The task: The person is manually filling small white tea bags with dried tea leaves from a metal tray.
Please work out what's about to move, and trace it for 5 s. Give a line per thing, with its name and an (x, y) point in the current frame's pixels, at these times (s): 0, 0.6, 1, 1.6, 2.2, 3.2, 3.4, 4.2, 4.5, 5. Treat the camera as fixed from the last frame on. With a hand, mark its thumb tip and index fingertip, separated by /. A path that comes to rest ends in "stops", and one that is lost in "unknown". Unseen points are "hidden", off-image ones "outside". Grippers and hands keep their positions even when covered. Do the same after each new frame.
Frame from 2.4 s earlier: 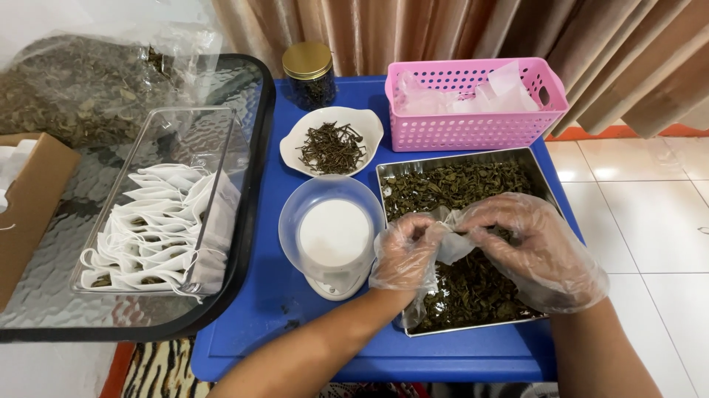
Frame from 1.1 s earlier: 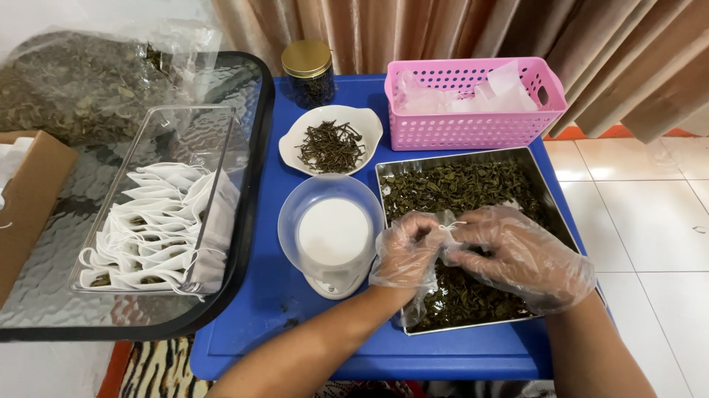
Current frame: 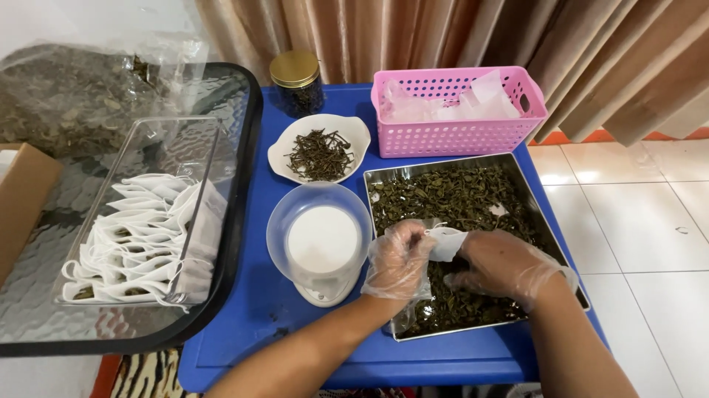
right hand: (447, 279)/(466, 265) (484, 219)/(463, 203) (468, 229)/(450, 226) (460, 233)/(444, 234) (458, 234)/(443, 238) (455, 248)/(444, 228) (443, 258)/(434, 238) (472, 215)/(466, 216) (485, 197)/(485, 162) (448, 280)/(472, 267)

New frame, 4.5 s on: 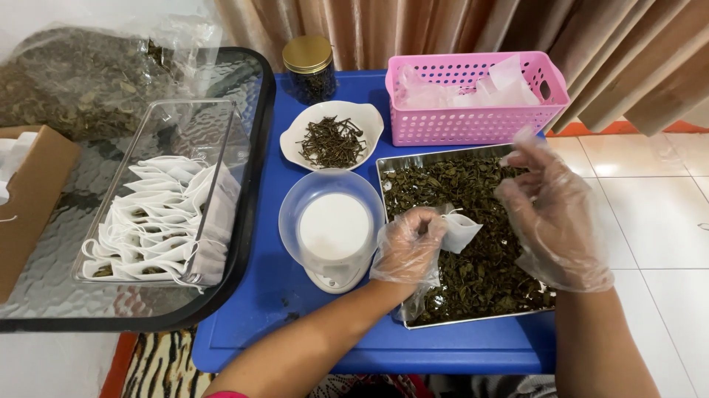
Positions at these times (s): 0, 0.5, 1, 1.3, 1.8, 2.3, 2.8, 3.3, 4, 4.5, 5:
right hand: (504, 184)/(505, 148) (461, 270)/(486, 257) (465, 239)/(476, 246) (499, 198)/(483, 179) (496, 203)/(485, 195) (490, 204)/(477, 196) (487, 211)/(478, 194) (481, 219)/(471, 205) (477, 218)/(464, 211) (473, 223)/(460, 216) (468, 227)/(459, 213)

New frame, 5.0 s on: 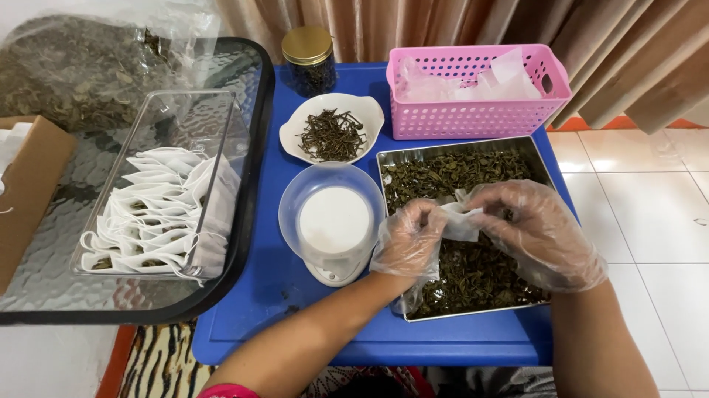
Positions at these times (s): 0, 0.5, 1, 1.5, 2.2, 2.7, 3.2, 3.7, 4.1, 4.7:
right hand: (471, 223)/(461, 208) (478, 204)/(470, 195) (455, 247)/(451, 246) (493, 188)/(484, 182) (475, 208)/(464, 201) (477, 210)/(458, 205) (482, 209)/(462, 207) (475, 211)/(456, 197) (477, 223)/(460, 202) (458, 237)/(443, 228)

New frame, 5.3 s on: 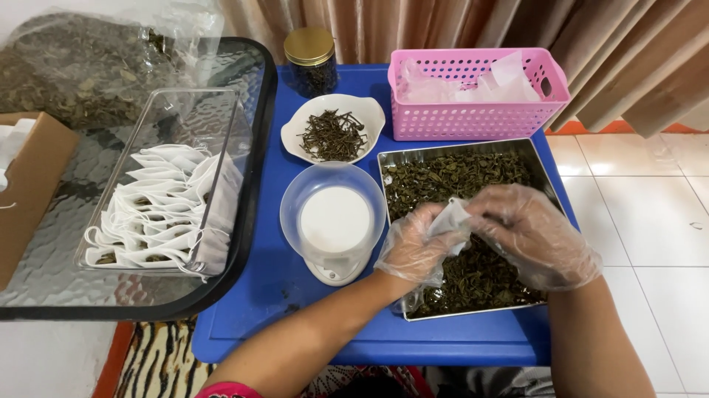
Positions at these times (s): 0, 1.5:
small white tea bag: (450, 224) (391, 220)
left hand: (462, 236)/(456, 218) (485, 270)/(493, 292)
right hand: (466, 222)/(456, 218) (411, 218)/(413, 214)

